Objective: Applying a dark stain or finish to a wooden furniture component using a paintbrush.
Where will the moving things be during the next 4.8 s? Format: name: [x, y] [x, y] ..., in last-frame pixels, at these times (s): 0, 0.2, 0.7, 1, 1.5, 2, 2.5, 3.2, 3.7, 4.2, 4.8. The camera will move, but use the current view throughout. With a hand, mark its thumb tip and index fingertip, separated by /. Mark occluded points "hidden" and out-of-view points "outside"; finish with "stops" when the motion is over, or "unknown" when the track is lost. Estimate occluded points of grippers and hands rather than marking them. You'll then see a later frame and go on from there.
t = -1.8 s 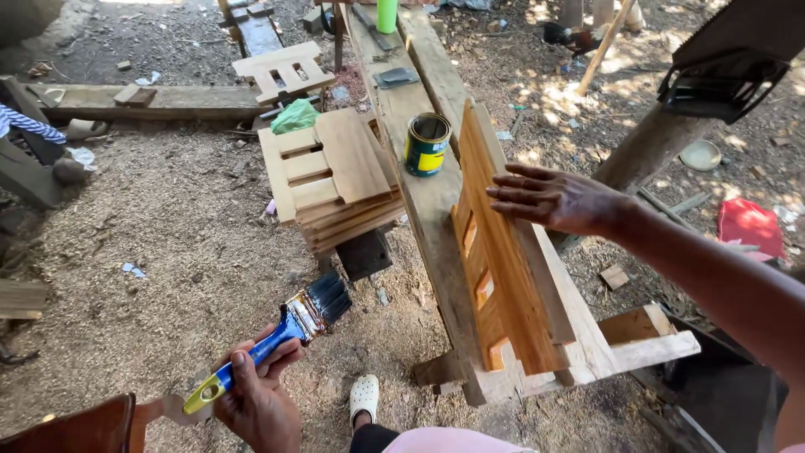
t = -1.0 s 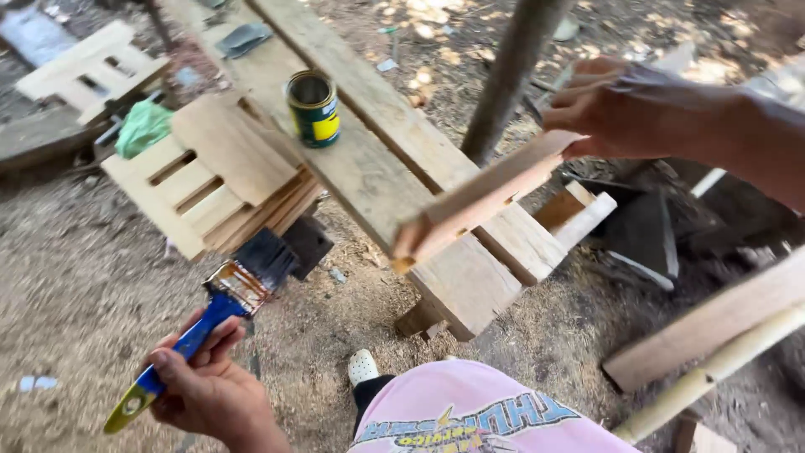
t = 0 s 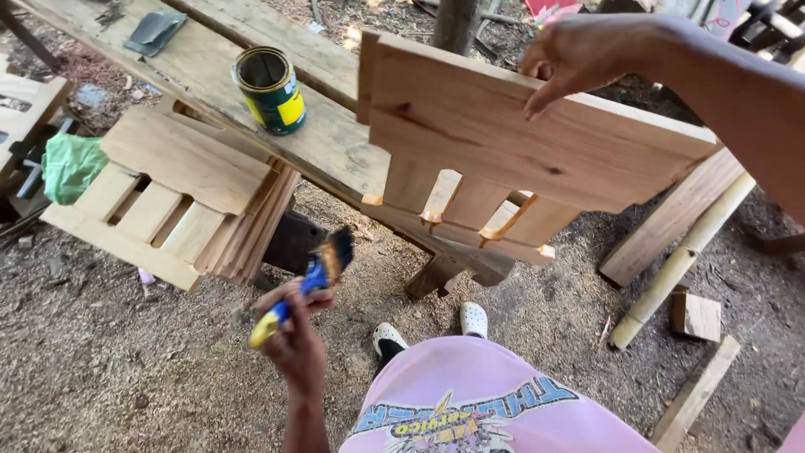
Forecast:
blue and yellow paintbrush: [303, 287] [361, 272] [380, 207] [391, 196] [461, 227] [358, 183] [344, 181] [352, 180] [400, 198] [402, 195] [374, 171]
partly stained slotted wooden panel: [509, 145] [517, 135] [503, 116] [496, 121] [495, 122] [497, 123] [495, 120] [499, 127] [497, 132] [494, 132] [496, 119]
left hand: [296, 297]/[290, 289] [362, 282]/[358, 278] [386, 223]/[383, 212] [406, 210]/[404, 201] [454, 236]/[457, 230] [358, 189]/[360, 191] [337, 178]/[338, 180] [343, 179]/[344, 178] [393, 198]/[392, 200] [403, 196]/[402, 197] [376, 167]/[371, 168]
right hand: [529, 120]/[531, 98] [524, 98]/[534, 83] [518, 54]/[531, 36] [514, 52]/[530, 49] [513, 53]/[527, 47] [511, 54]/[525, 46] [508, 51]/[521, 45] [505, 51]/[520, 63] [499, 58]/[522, 74] [499, 59]/[518, 73] [511, 48]/[524, 55]

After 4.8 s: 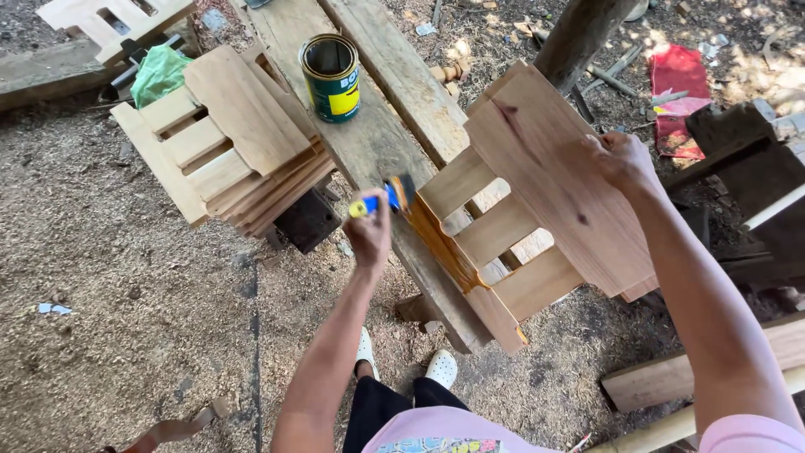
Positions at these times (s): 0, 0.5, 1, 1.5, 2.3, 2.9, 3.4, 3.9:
blue and yellow paintbrush: [382, 200] [378, 211] [384, 214] [373, 189] [383, 201] [386, 209] [373, 218] [372, 223]
partly stained slotted wooden panel: [538, 201] [538, 213] [534, 233] [533, 226] [528, 225] [526, 229] [532, 227] [526, 223]
left hand: [385, 198]/[383, 197] [381, 208]/[377, 207] [379, 207]/[375, 209] [366, 181]/[361, 181] [374, 200]/[375, 196] [373, 204]/[373, 201] [369, 218]/[367, 216] [365, 230]/[365, 226]
right hand: [584, 139]/[598, 150] [572, 149]/[589, 149] [550, 164]/[558, 163] [557, 160]/[554, 156] [552, 163]/[556, 156] [548, 167]/[552, 161] [552, 166]/[557, 159] [554, 160]/[555, 157]

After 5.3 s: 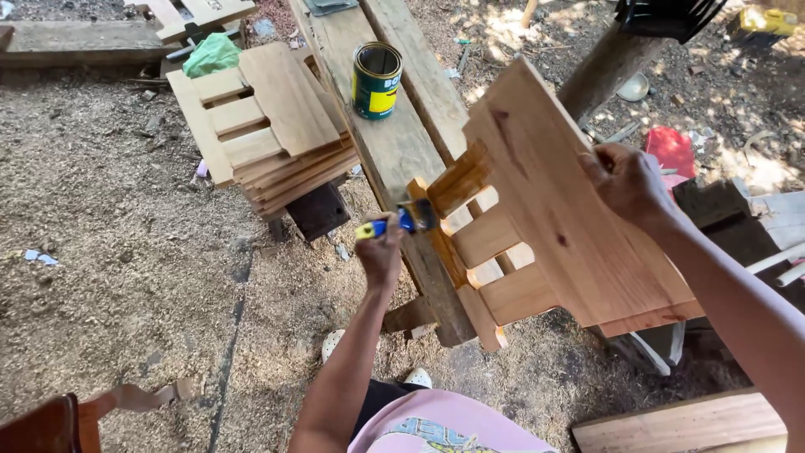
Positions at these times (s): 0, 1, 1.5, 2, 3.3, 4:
blue and yellow paintbrush: [399, 223] [338, 222] [323, 228] [355, 243] [333, 269] [267, 157]
partly stained slotted wooden panel: [547, 214] [525, 208] [524, 213] [525, 211] [525, 218] [514, 208]
left hand: [392, 217]/[391, 217] [329, 227]/[331, 224] [316, 234]/[317, 231] [335, 243]/[338, 241] [323, 272]/[323, 269] [259, 159]/[258, 153]
right hand: [583, 158]/[592, 162] [581, 145]/[597, 168] [581, 148]/[598, 170] [574, 149]/[595, 168] [577, 152]/[597, 172] [549, 179]/[585, 191]

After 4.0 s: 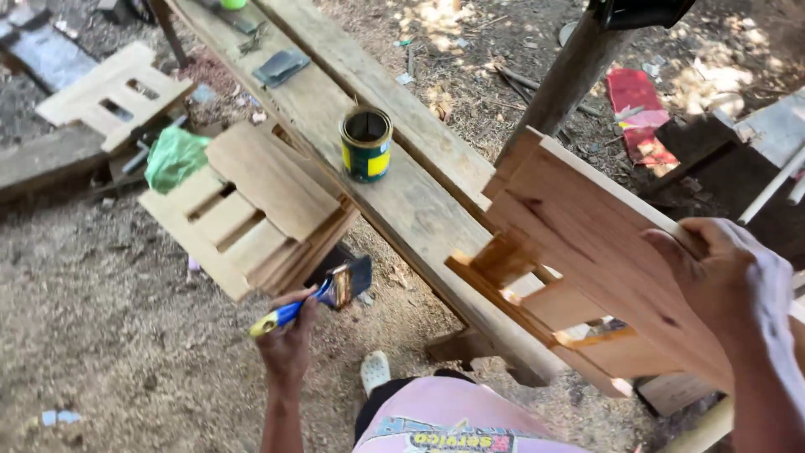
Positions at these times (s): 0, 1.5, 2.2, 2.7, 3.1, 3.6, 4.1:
blue and yellow paintbrush: [314, 296] [377, 100] [378, 115] [366, 99] [362, 91] [361, 99] [346, 112]
partly stained slotted wooden panel: [610, 271] [602, 268] [600, 283] [595, 264] [585, 247] [583, 244] [609, 246]
left hand: [308, 303]/[303, 296] [386, 91]/[377, 94] [387, 111]/[383, 110] [372, 89]/[369, 93] [367, 81]/[366, 83] [364, 88]/[364, 90] [346, 97]/[344, 102]
right hand: [647, 237]/[684, 234] [667, 264]/[691, 269] [675, 286]/[699, 285] [683, 263]/[692, 264] [673, 236]/[682, 238] [667, 238]/[682, 234] [671, 244]/[684, 228]

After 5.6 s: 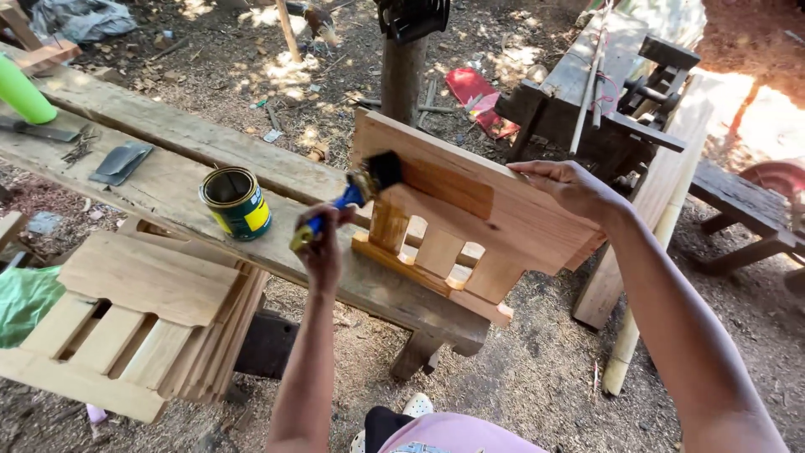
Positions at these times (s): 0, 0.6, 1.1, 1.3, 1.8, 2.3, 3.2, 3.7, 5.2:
blue and yellow paintbrush: [347, 199] [508, 282] [357, 202] [487, 264] [293, 181] [357, 180] [349, 195] [445, 213] [357, 140]
partly stained slotted wooden panel: [468, 214] [459, 212] [463, 216] [462, 219] [465, 223] [465, 220] [467, 224] [488, 243] [492, 244]
left hand: [338, 213]/[333, 208] [504, 302]/[502, 293] [368, 219]/[367, 215] [479, 280]/[477, 274] [296, 185]/[297, 182] [338, 191]/[339, 189] [331, 192]/[329, 189] [421, 199]/[411, 184] [352, 119]/[347, 116]
right hand: [527, 179]/[510, 168] [545, 142]/[511, 168] [567, 133]/[514, 148] [575, 136]/[516, 147] [581, 141]/[519, 149] [581, 143]/[518, 153] [533, 218]/[530, 187] [565, 256]/[569, 228] [563, 280]/[570, 253]

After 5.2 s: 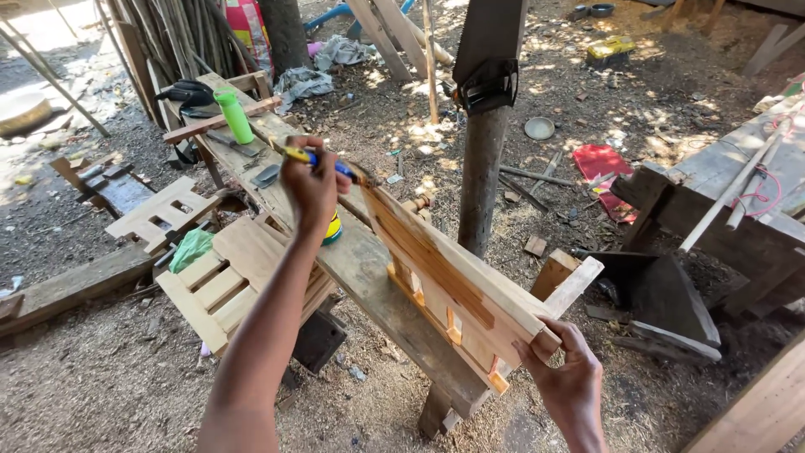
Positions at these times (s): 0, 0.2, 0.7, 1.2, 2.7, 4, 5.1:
blue and yellow paintbrush: [330, 165] [361, 209] [386, 218] [443, 270] [476, 289] [483, 294] [426, 276]
partly stained slotted wooden panel: [453, 287] [451, 283] [454, 277] [459, 289] [464, 302] [461, 288] [453, 291]
left hand: [327, 149]/[324, 147] [356, 187]/[354, 187] [377, 196]/[375, 195] [432, 251]/[429, 249] [463, 261]/[462, 264] [473, 273]/[472, 271] [416, 259]/[414, 253]
right hand: [517, 347]/[537, 323] [518, 346]/[537, 322] [516, 339]/[536, 320] [517, 337]/[536, 317] [510, 332]/[522, 324] [517, 330]/[534, 328] [508, 334]/[521, 327]

